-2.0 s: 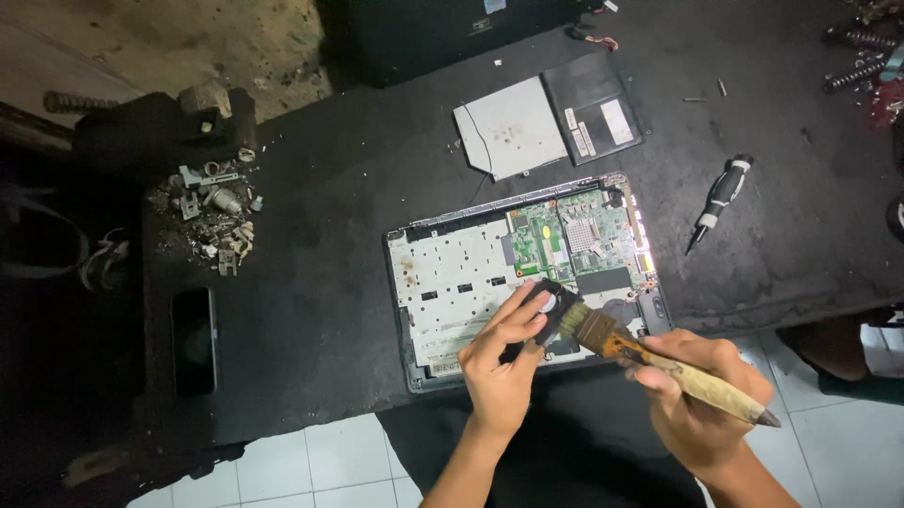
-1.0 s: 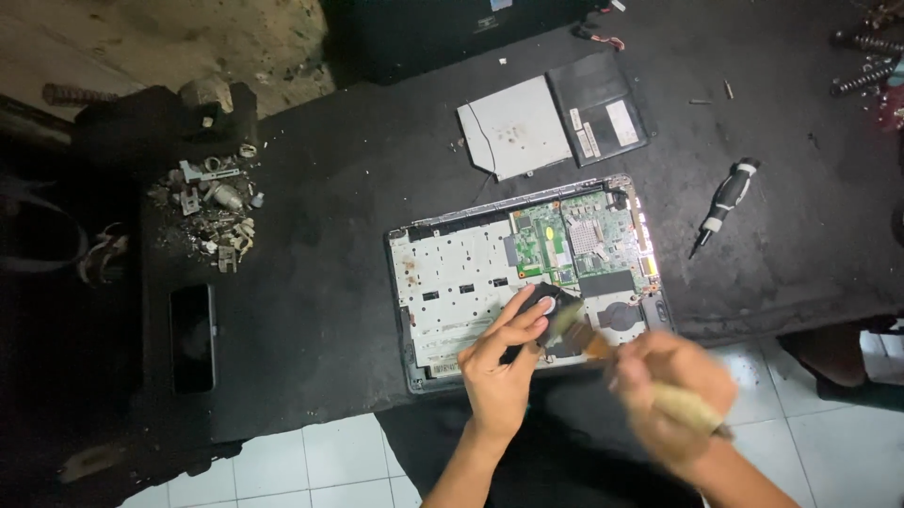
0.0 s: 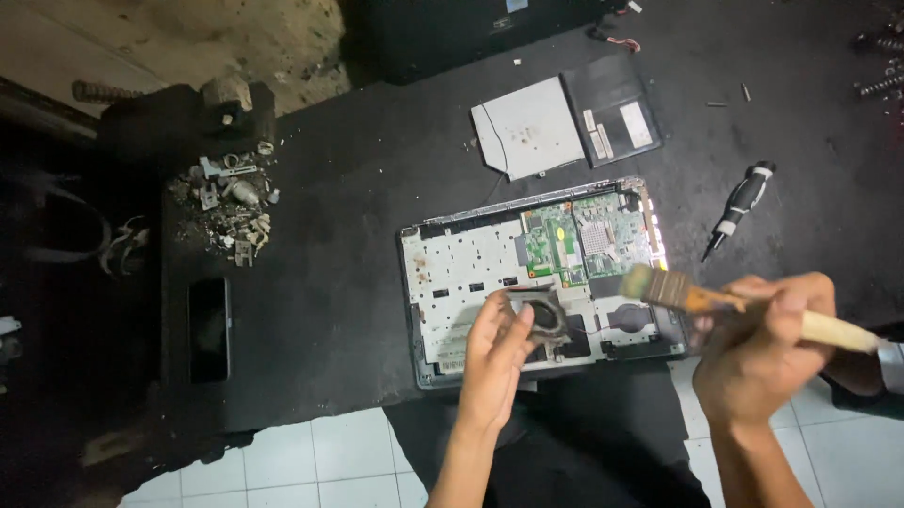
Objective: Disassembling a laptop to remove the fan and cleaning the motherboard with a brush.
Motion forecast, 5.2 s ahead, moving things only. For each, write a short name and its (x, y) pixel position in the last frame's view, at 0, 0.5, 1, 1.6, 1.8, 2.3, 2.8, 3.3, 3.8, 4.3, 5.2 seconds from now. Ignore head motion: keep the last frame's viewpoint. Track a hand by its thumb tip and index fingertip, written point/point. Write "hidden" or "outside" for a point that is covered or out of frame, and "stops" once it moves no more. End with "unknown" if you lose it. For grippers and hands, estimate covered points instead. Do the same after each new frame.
small laptop cooling fan: (538, 316) (543, 317) (544, 336) (548, 335) (547, 334) (546, 335) (545, 317) (542, 313) (557, 316) (551, 313) (470, 181)
wooden-handled paintbrush: (742, 309) (672, 368) (649, 389) (636, 397) (639, 391) (637, 381) (623, 376) (651, 371) (615, 365) (649, 353) (746, 377)
left hand: (528, 312)/(526, 294) (535, 318)/(544, 312) (522, 314)/(601, 332) (546, 316)/(626, 326) (538, 312)/(624, 322) (548, 317)/(620, 320) (517, 324)/(535, 284) (516, 321)/(532, 284) (479, 329)/(546, 280) (478, 327)/(543, 282) (458, 179)/(465, 184)
right hand: (776, 293)/(771, 311) (693, 371)/(686, 368) (656, 382)/(641, 374) (639, 374)/(641, 404) (645, 370)/(640, 395) (640, 370)/(630, 378) (620, 387)/(613, 364) (661, 362)/(644, 361) (612, 350)/(604, 366) (660, 349)/(652, 341) (758, 322)/(734, 372)

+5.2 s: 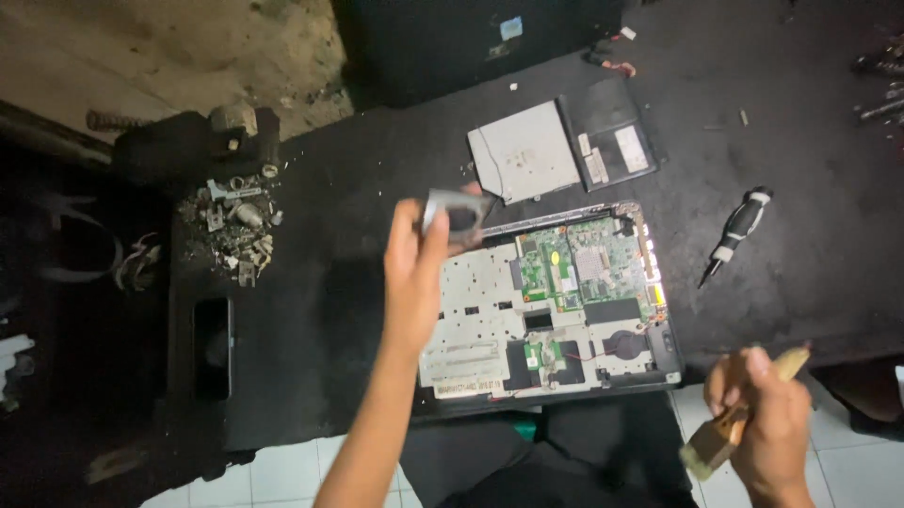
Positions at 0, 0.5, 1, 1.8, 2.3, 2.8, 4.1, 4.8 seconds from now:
small laptop cooling fan: (456, 216) (512, 61) (510, 74) stops
wooden-handled paintbrush: (744, 411) (737, 417) (729, 408) (776, 355) (692, 272) stops
black and white screwdriver: (737, 233) (737, 233) (737, 233) (737, 233) (737, 233) (750, 200) (731, 317) (701, 327)
left hand: (443, 215)/(452, 218) (508, 65)/(489, 60) (503, 81)/(492, 67) (517, 236)/(521, 211) (477, 344)/(472, 301) (477, 345)/(475, 307) stops
right hand: (755, 355)/(731, 405) (744, 363)/(728, 410) (737, 357)/(721, 401) (772, 310)/(756, 360) (675, 231)/(713, 232) (732, 226)/(772, 187) (689, 327)/(767, 315) (694, 343)/(722, 331)

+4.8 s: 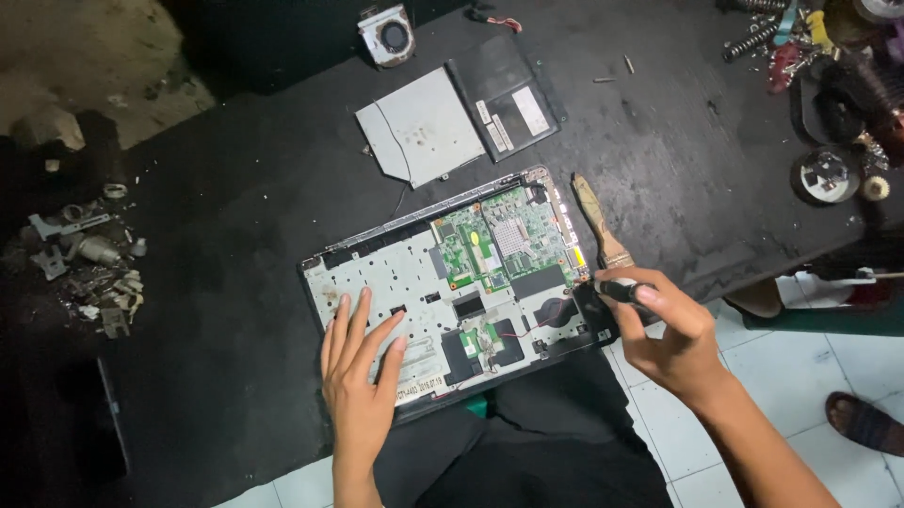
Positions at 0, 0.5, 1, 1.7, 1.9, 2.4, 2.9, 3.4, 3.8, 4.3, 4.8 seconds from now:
black and white screwdriver: (621, 291) (623, 287) (630, 278) (628, 284) (628, 286) (629, 288) (631, 288) (629, 288) (632, 283) (699, 275) (666, 329)
left hand: (405, 344)/(402, 314) (404, 346)/(403, 315) (403, 346)/(402, 315) (403, 346)/(402, 315) (403, 345)/(402, 315) (404, 346)/(403, 315) (402, 346)/(402, 315) (402, 345)/(401, 314) (402, 345)/(402, 314) (385, 342)/(379, 304) (545, 347)/(551, 334)
right hand: (617, 305)/(641, 294) (611, 299)/(648, 276) (621, 291)/(653, 267) (612, 298)/(654, 275) (615, 295)/(651, 278) (595, 296)/(655, 279) (605, 298)/(652, 276) (613, 297)/(655, 286) (616, 299)/(653, 277) (652, 279)/(756, 259) (617, 326)/(731, 297)

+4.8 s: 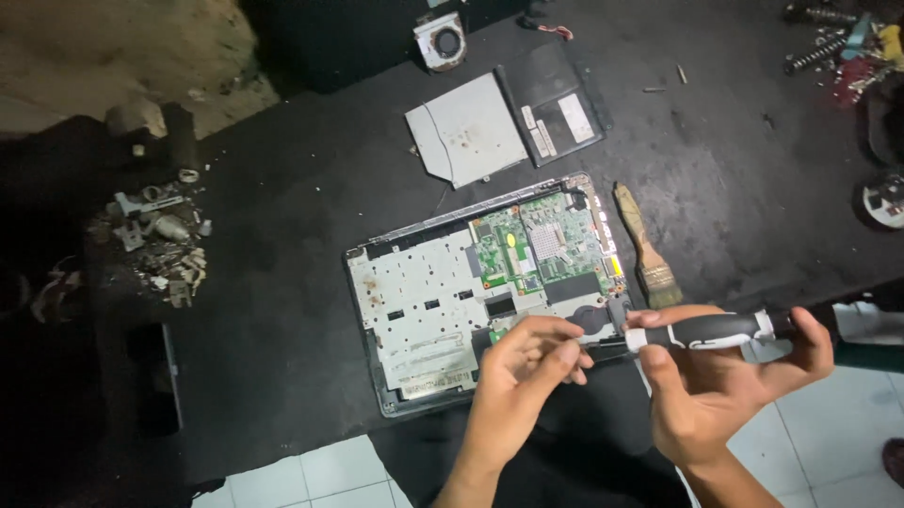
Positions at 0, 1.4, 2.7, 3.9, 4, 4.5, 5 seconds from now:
black and white screwdriver: (699, 333) (666, 338) (477, 387) (437, 407) (438, 408) (444, 409) (447, 420)
left hand: (576, 348)/(583, 336) (474, 130)/(476, 129) (430, 391)/(406, 346) (427, 396)/(407, 347) (430, 394)/(408, 346) (431, 395)/(405, 348) (434, 395)/(400, 351)
right hand: (651, 333)/(773, 311) (628, 352)/(719, 326) (480, 395)/(481, 369) (445, 404)/(418, 412) (454, 403)/(417, 411) (452, 417)/(436, 421) (445, 423)/(443, 438)

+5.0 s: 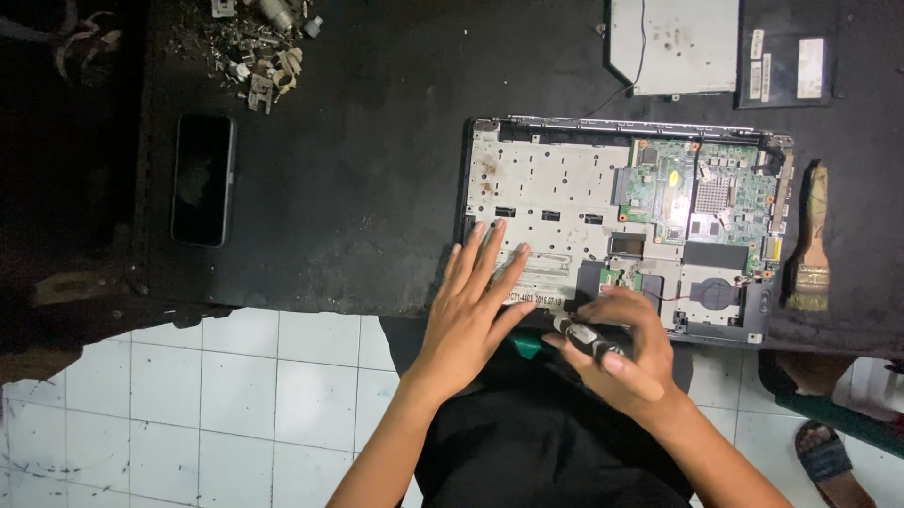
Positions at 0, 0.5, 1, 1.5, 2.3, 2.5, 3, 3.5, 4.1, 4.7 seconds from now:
black and white screwdriver: (582, 336) (584, 337) (588, 336) (592, 339) (701, 282) (740, 280) (822, 289) (882, 287) (901, 309) outside
left hand: (533, 307)/(530, 247) (531, 306)/(529, 247) (534, 307)/(528, 247) (534, 305)/(530, 244) (536, 302)/(541, 259) (568, 307)/(563, 284) (657, 289)/(656, 281) (764, 276)/(768, 274) (676, 28)/(688, 17) (711, 25)/(720, 6)
right hand: (554, 339)/(604, 353) (554, 333)/(615, 354) (575, 341)/(622, 356) (577, 329)/(628, 360) (655, 297)/(776, 263) (692, 288)/(835, 266) (768, 292)/outside (820, 281)/outside (838, 300)/outside (889, 314)/outside

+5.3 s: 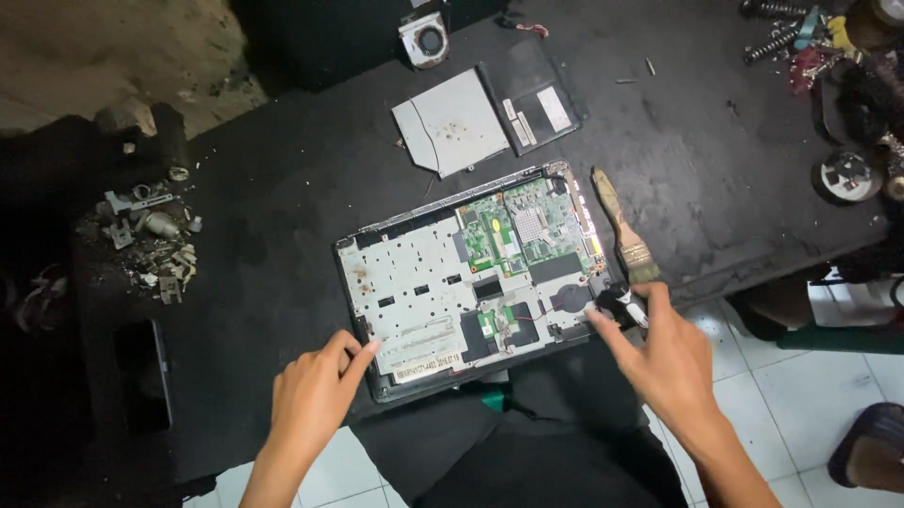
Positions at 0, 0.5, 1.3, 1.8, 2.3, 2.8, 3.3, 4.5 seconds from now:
black and white screwdriver: (631, 309) (621, 293) (624, 285) (624, 282) (619, 300) (620, 303) (640, 321) (597, 390)
black laptop speaker with wires: (603, 292) hidden hidden hidden hidden (598, 305) (594, 354) (550, 379)
left hand: (375, 351)/(354, 365) (472, 322)/(464, 304) (600, 314)/(589, 270) (602, 311)/(586, 274) (562, 308)/(560, 290) (379, 343)/(373, 341) (378, 346)/(351, 360) (533, 353)/(534, 348)
right hand: (593, 316)/(637, 300) (606, 302)/(600, 271) (609, 292)/(603, 266) (614, 292)/(601, 263) (593, 310)/(623, 289) (592, 307)/(635, 307) (607, 320)/(644, 317) (580, 397)/(570, 370)

